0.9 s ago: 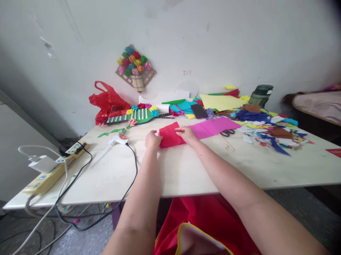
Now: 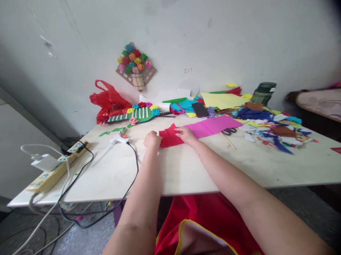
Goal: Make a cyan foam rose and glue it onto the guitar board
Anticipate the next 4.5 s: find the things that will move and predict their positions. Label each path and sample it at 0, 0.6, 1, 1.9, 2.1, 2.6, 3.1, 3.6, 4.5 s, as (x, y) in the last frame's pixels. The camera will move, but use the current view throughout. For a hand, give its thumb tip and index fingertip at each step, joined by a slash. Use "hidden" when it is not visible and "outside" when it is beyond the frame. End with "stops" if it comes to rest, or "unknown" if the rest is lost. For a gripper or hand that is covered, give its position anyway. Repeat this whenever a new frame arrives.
left hand: (161, 138)/(157, 134) (162, 139)/(157, 139) (164, 138)/(159, 138) (161, 137)/(159, 129) (163, 138)/(162, 129) (163, 138)/(162, 128) (163, 139)/(165, 133) stops

